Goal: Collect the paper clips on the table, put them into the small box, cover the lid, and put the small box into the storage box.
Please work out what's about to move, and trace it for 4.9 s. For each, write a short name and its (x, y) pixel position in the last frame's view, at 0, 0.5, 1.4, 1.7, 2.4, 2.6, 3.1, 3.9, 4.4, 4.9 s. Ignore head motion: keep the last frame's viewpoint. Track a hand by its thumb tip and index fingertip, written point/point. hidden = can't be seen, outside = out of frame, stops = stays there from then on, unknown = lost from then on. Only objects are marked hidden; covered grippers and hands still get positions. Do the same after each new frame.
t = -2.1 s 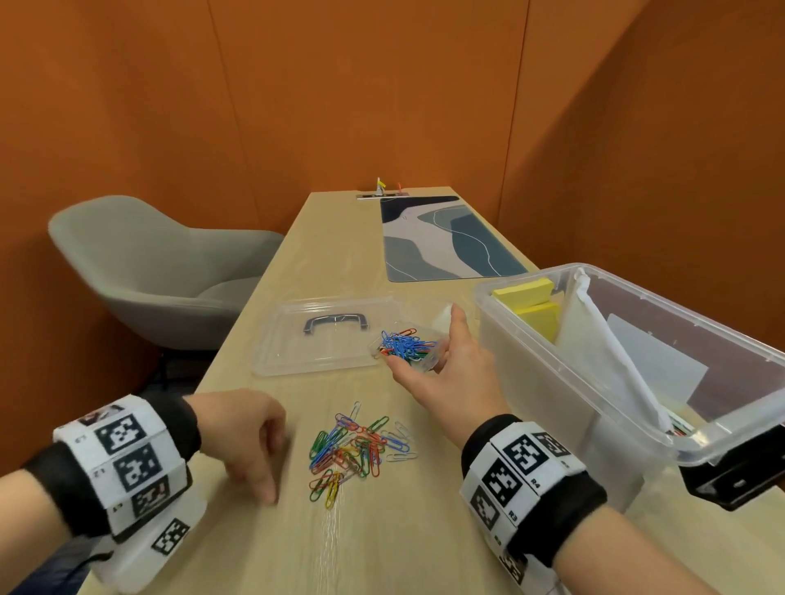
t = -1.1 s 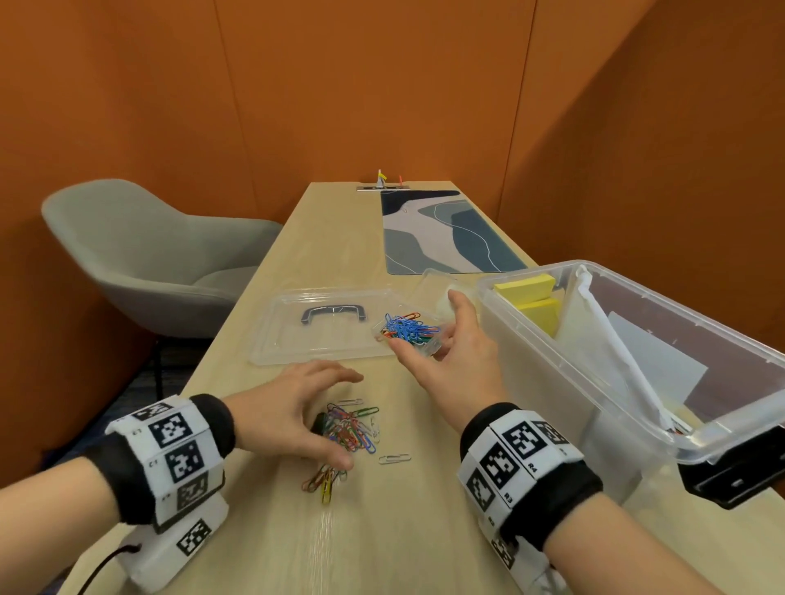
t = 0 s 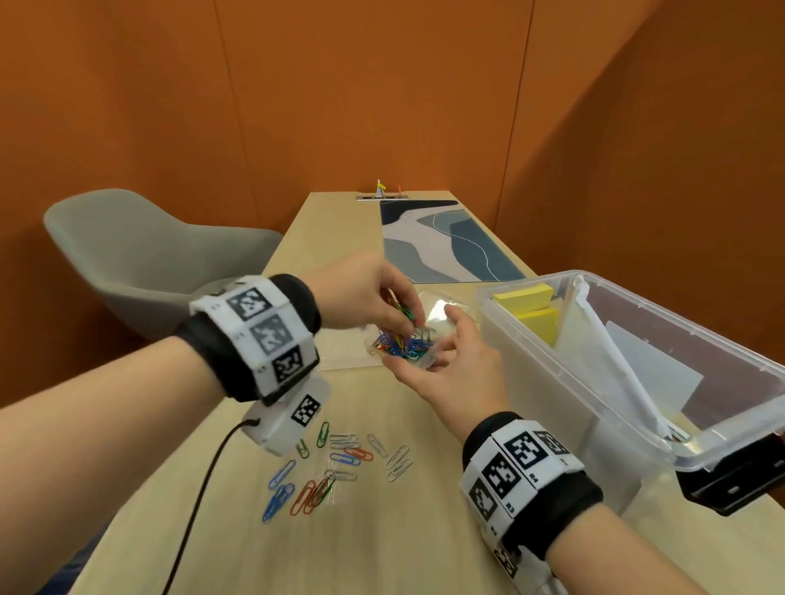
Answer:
bunch of colorful paper clips: (329, 470) (329, 470) (334, 460) (332, 455) (332, 455) (332, 455) (332, 455) (339, 453) (341, 445) (334, 458)
left hand: (418, 332)/(427, 325) (283, 489)/(301, 427) (365, 462)/(377, 453) (283, 515)/(291, 511) (427, 364)/(432, 361) (414, 330)/(419, 323) (402, 317)/(404, 302) (353, 498)/(368, 418) (351, 453)/(361, 447) (413, 332)/(422, 328)
right hand: (384, 355)/(441, 300) (381, 355)/(440, 300) (386, 353)/(445, 301) (387, 352)/(443, 299) (380, 377)/(412, 325) (378, 368)/(416, 329) (385, 351)/(417, 321) (377, 365)/(426, 317) (382, 365)/(428, 316) (376, 369)/(426, 317)

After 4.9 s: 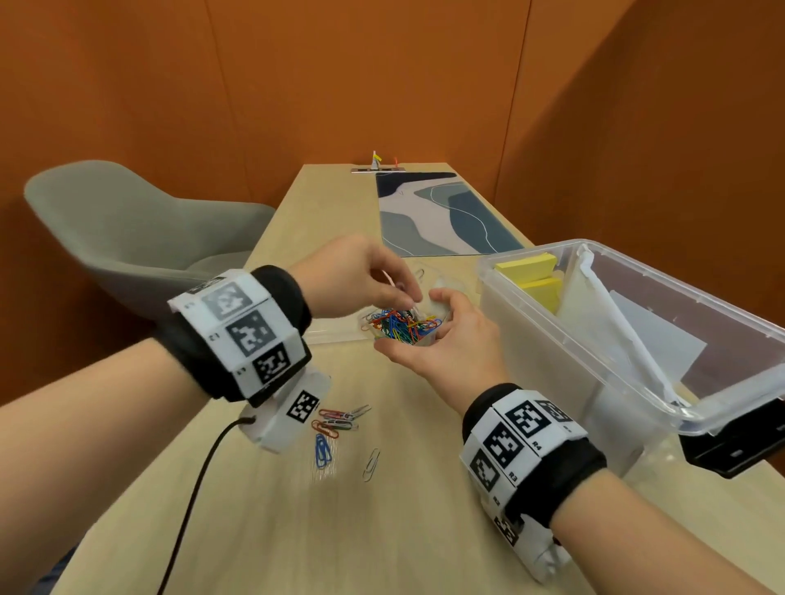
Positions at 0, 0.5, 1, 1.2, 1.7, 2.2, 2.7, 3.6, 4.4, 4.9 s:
bunch of colorful paper clips: (334, 429) (334, 429) (348, 415) (336, 366) (343, 420) (369, 420) (355, 415) (355, 417) (365, 420) (345, 444)
left hand: (413, 301)/(422, 297) (324, 470)/(333, 384) (347, 426)/(351, 412) (338, 388)/(344, 378) (381, 318)/(368, 301) (376, 439)/(378, 412) (353, 413)/(360, 410) (351, 443)/(368, 396) (367, 419)/(368, 415) (355, 441)/(360, 434)

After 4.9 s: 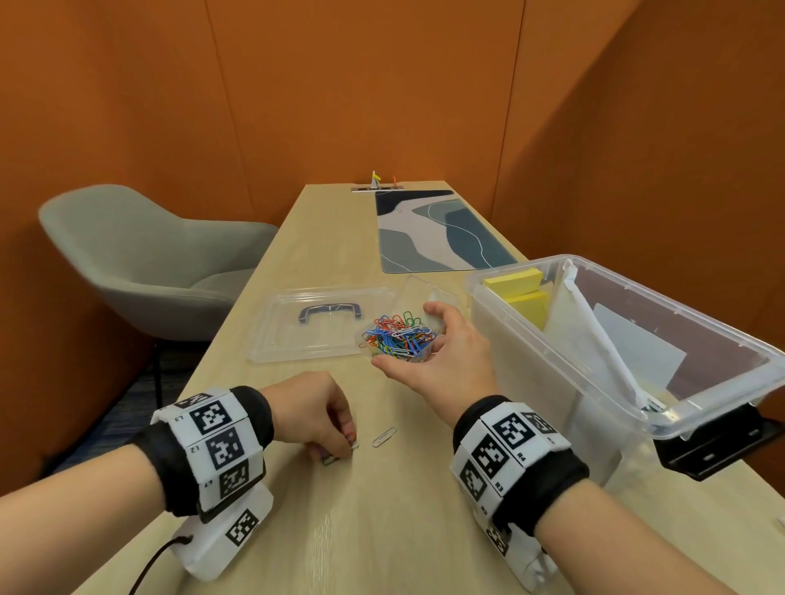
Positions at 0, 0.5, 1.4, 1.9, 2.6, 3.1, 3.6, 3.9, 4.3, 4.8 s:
green paper clip: hidden hidden outside outside (390, 436) (350, 407) hidden hidden hidden hidden
white paper clip: (384, 437) (384, 437) (384, 437) (384, 437) (388, 439) (351, 413) hidden hidden hidden hidden
left hand: (350, 452)/(354, 445) (347, 455)/(354, 446) (381, 469)/(383, 454) outside/(396, 586) (384, 448)/(390, 434) (349, 419)/(342, 420) (400, 276)/(387, 281) (390, 287)/(406, 317) (374, 271)/(411, 313) (385, 278)/(412, 304)
right hand: (371, 358)/(418, 301) (374, 358)/(421, 300) (373, 355)/(420, 300) (374, 354)/(422, 301) (376, 351)/(423, 298) (375, 355)/(421, 298) (367, 356)/(414, 301) (373, 357)/(409, 285) (408, 332)/(406, 302) (417, 317)/(447, 255)

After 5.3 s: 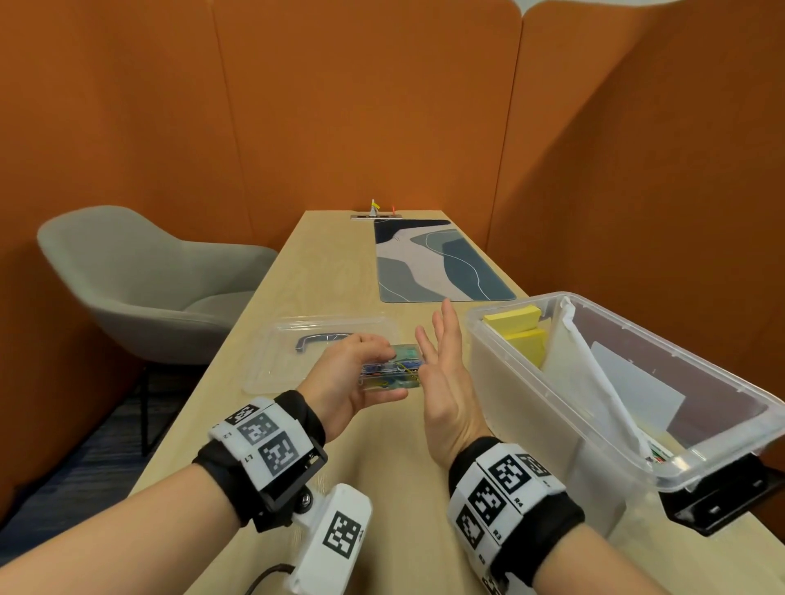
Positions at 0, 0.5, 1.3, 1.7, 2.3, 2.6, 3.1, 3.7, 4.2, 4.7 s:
small clear paper clip box: (392, 368) (404, 365) (409, 367) (419, 362) (419, 365) (416, 366) (400, 372) (396, 374) (380, 376) (436, 378)
left hand: (396, 351)/(394, 345) (403, 358)/(398, 343) (403, 358)/(402, 364) (409, 360)/(397, 361) (406, 348)/(403, 352) (409, 349)/(396, 357) (402, 369)/(410, 352) (391, 368)/(398, 355) (384, 349)/(404, 366) unknown
right hand: (420, 364)/(440, 294) (411, 358)/(415, 337) (423, 361)/(433, 340) (389, 373)/(427, 338) (377, 386)/(423, 335) (367, 383)/(420, 337) (364, 397)/(415, 338) (378, 389)/(415, 336) (381, 370)/(373, 352) unknown

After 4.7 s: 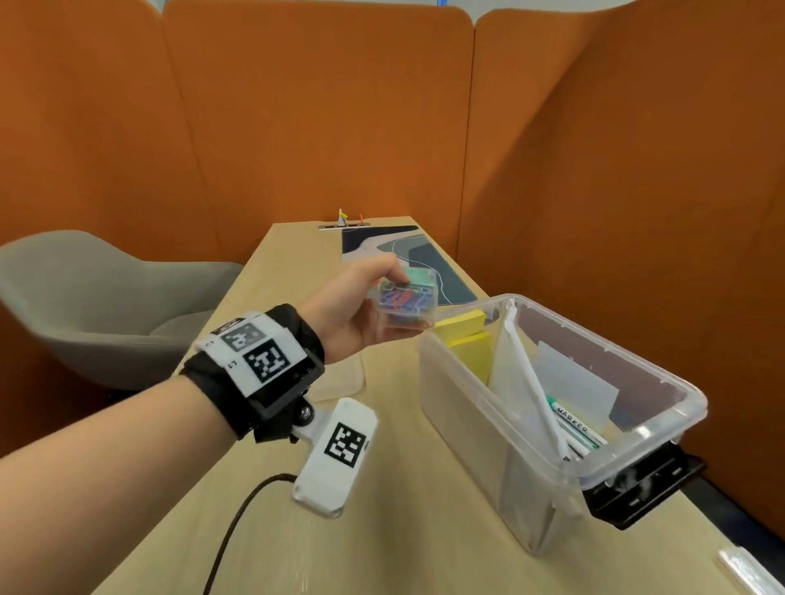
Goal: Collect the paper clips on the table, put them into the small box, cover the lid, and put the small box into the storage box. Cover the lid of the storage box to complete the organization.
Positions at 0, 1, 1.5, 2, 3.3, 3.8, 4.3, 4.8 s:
small clear paper clip box: (381, 390) (475, 384) (475, 384) (475, 384) hidden hidden hidden hidden
clear storage box lid with handle: (337, 379) hidden hidden hidden (451, 342) (370, 335) stops
large clear storage box: (546, 415) (546, 415) (546, 415) (546, 415) (449, 406) (372, 396) stops

